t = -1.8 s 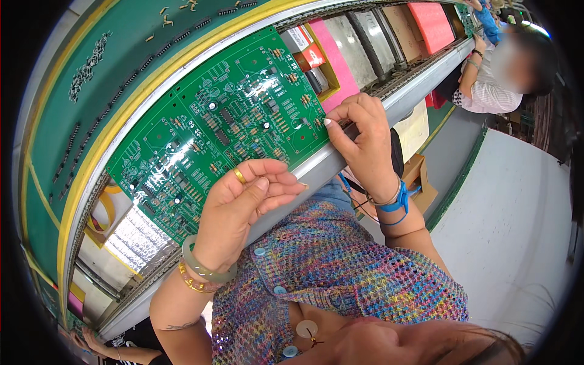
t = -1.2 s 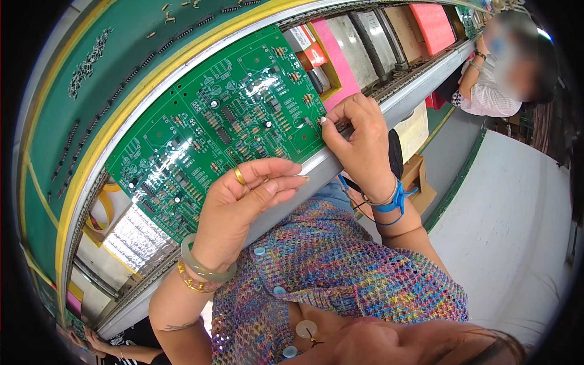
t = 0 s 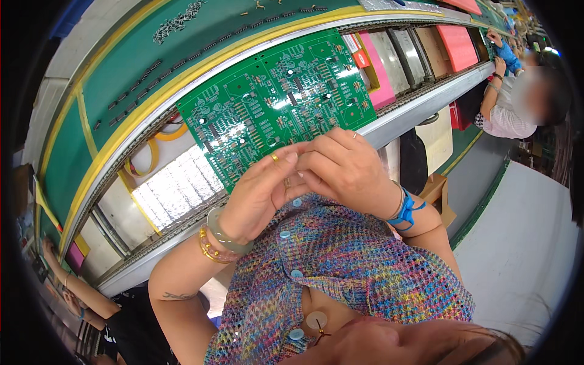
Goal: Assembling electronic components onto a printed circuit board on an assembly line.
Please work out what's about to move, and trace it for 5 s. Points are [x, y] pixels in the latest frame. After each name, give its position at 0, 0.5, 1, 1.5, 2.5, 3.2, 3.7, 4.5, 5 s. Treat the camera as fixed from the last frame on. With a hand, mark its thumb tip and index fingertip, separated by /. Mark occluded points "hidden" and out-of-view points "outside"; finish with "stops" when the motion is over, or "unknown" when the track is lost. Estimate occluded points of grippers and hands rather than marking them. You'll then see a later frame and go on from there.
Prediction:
bunch of small beige resistors: [287, 184] hidden hidden hidden [265, 203] hidden hidden hidden hidden
small beige resistor: hidden [292, 201] [293, 200] [305, 138] [298, 138] [291, 144] stops
small beige resistor: hidden hidden hidden hidden [294, 199] [294, 199] [290, 201] [295, 122] [289, 123]
left hand: [289, 152]/[314, 146] [284, 194]/[295, 193] [283, 195]/[293, 193] [281, 189]/[297, 175] [293, 206]/[303, 191] [293, 204]/[302, 197] [292, 206]/[301, 198] [282, 189]/[299, 169] [288, 196]/[305, 178]
right hand: [307, 175]/[308, 164] [302, 203]/[297, 190] [302, 199]/[298, 189] [312, 142]/[314, 141] [309, 140]/[316, 140] [327, 160]/[303, 144] [306, 209]/[294, 196] [309, 127]/[310, 124] [307, 121]/[307, 119]

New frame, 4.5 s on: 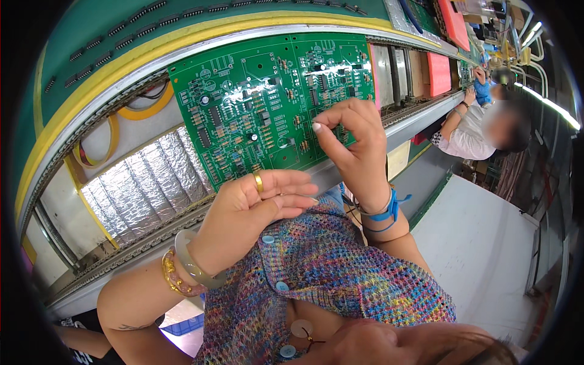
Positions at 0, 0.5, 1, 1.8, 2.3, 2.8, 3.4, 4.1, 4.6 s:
small beige resistor: [314, 122] [302, 121] stops
small beige resistor: hidden hidden [315, 218] [309, 215] [310, 220] [310, 170] [295, 93] stops
left hand: [290, 198]/[306, 175] [299, 207]/[312, 186] [306, 220]/[314, 212] [304, 214]/[309, 211] [302, 213]/[306, 211] [289, 194]/[302, 178] [286, 197]/[307, 174] [291, 205]/[309, 176] [281, 178]/[300, 149]
right hand: [320, 130]/[323, 127] [315, 122]/[317, 121] [312, 121]/[318, 124] [308, 218]/[309, 203] [313, 218]/[314, 203] [316, 166]/[322, 158] [305, 98]/[309, 97] [307, 95]/[313, 99] [318, 133]/[315, 122]

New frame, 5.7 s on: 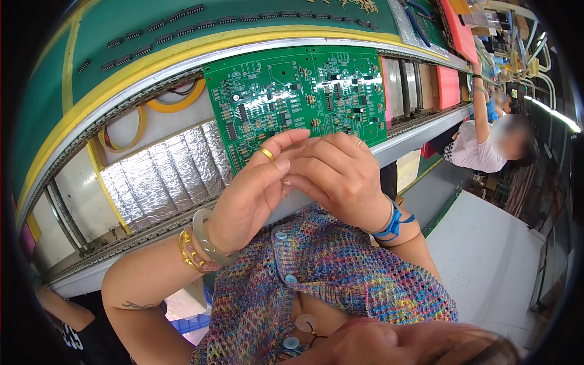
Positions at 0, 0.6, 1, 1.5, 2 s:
small beige resistor: hidden [314, 184] [309, 184] [320, 82] [311, 73]
left hand: [281, 155]/[306, 133] [302, 181]/[317, 179] [301, 180]/[309, 178] [293, 164]/[310, 170] [298, 167]/[316, 175]
right hand: [295, 181]/[297, 166] [318, 185]/[318, 169] [318, 184]/[319, 172] [323, 96]/[326, 91] [317, 77]/[322, 76]

